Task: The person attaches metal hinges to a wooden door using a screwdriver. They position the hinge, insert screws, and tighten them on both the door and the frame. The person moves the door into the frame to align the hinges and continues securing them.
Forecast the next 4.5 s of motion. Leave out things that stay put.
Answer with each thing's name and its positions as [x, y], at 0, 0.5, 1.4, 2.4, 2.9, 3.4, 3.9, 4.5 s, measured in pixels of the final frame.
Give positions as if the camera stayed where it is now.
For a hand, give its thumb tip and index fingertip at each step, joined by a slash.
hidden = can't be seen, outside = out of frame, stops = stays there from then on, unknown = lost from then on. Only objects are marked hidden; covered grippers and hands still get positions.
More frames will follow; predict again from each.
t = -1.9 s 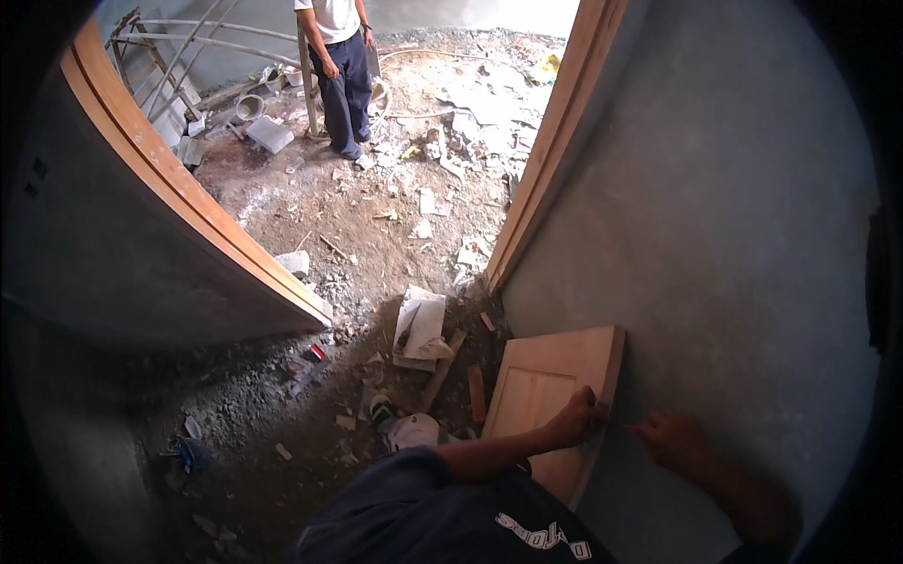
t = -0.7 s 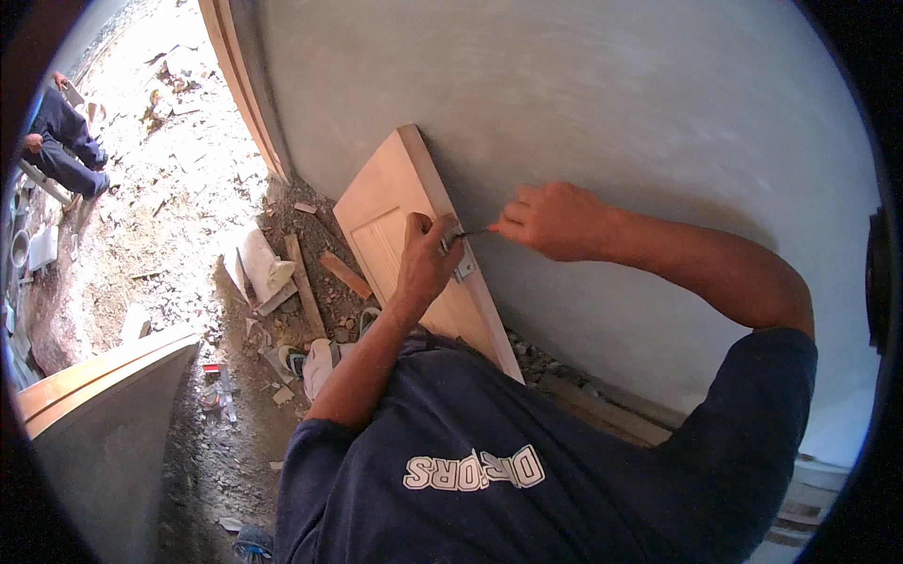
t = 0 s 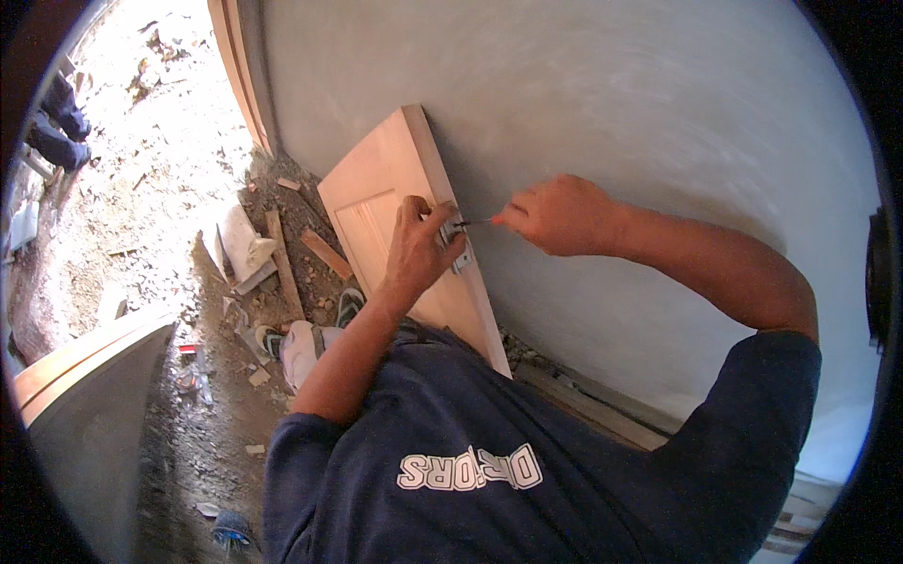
right hand: [523, 230]/[517, 218] [518, 227]/[512, 214] [515, 221]/[514, 226] [514, 229]/[521, 212] [517, 219]/[525, 210] [517, 222]/[533, 231] [522, 223]/[532, 216] [524, 226]/[522, 213]

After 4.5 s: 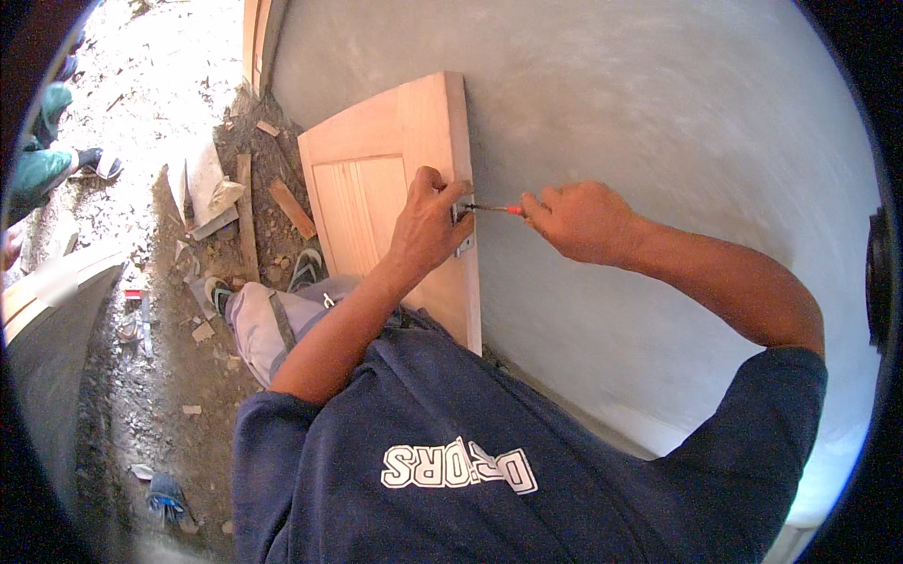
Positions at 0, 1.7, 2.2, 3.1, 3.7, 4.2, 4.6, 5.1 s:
right hand: [539, 226]/[538, 212] [530, 218]/[542, 230] [521, 220]/[544, 221] [525, 217]/[547, 234] [520, 216]/[538, 223] [542, 220]/[528, 208] [525, 216]/[544, 228] [520, 219]/[542, 218]

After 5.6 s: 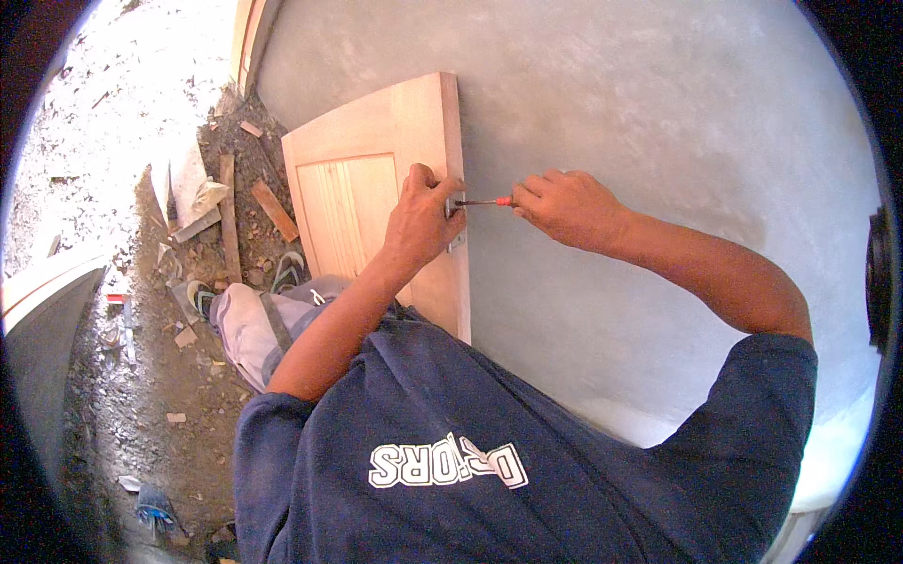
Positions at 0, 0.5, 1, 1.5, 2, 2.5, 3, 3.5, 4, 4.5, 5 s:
screwdriver with orange and black handle: [504, 202] [500, 206] [498, 205] [533, 186] [529, 183] [506, 199] [500, 207] stops
left hand: [457, 217]/[458, 184] [456, 213]/[457, 182] [458, 215]/[458, 184] [483, 194]/[488, 174] [481, 192]/[482, 170] [463, 208]/[463, 181] [457, 215]/[458, 183] [459, 218]/[459, 187] [459, 215]/[456, 178] stops
right hand: [520, 213]/[527, 200] [511, 211]/[533, 225] [514, 216]/[527, 208] [537, 184]/[562, 185] [543, 188]/[545, 182] [513, 209]/[516, 203] [505, 215]/[514, 221] [526, 223]/[520, 210] [506, 214]/[521, 230] [516, 221]/[519, 214] [506, 215]/[529, 225]

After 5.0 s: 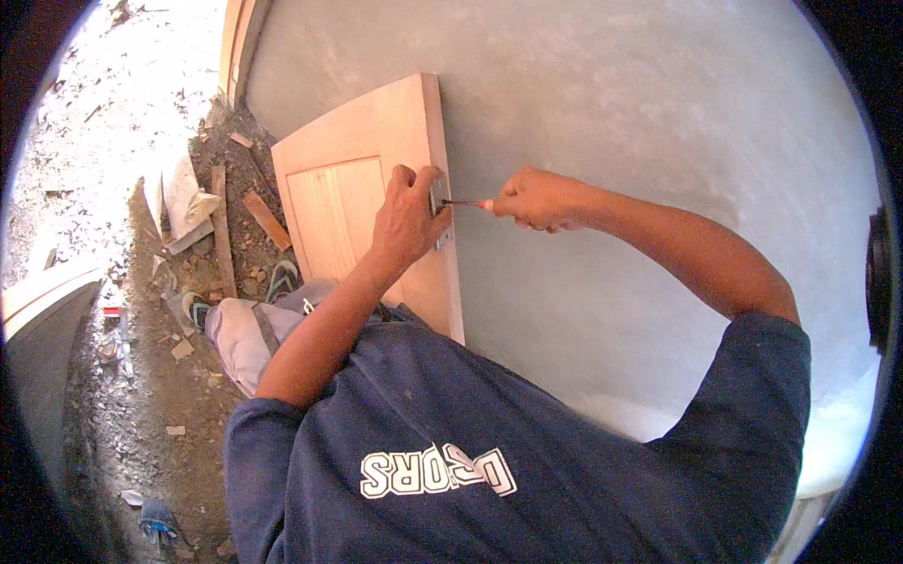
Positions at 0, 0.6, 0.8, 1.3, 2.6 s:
left hand: [446, 210]/[434, 174] [443, 211]/[421, 168] [443, 210]/[420, 167] [440, 210]/[415, 169] [503, 231]/[483, 172]
right hand: [491, 209]/[514, 218] [487, 214]/[515, 218] [490, 215]/[512, 212] [484, 214]/[511, 216] [498, 219]/[491, 205]

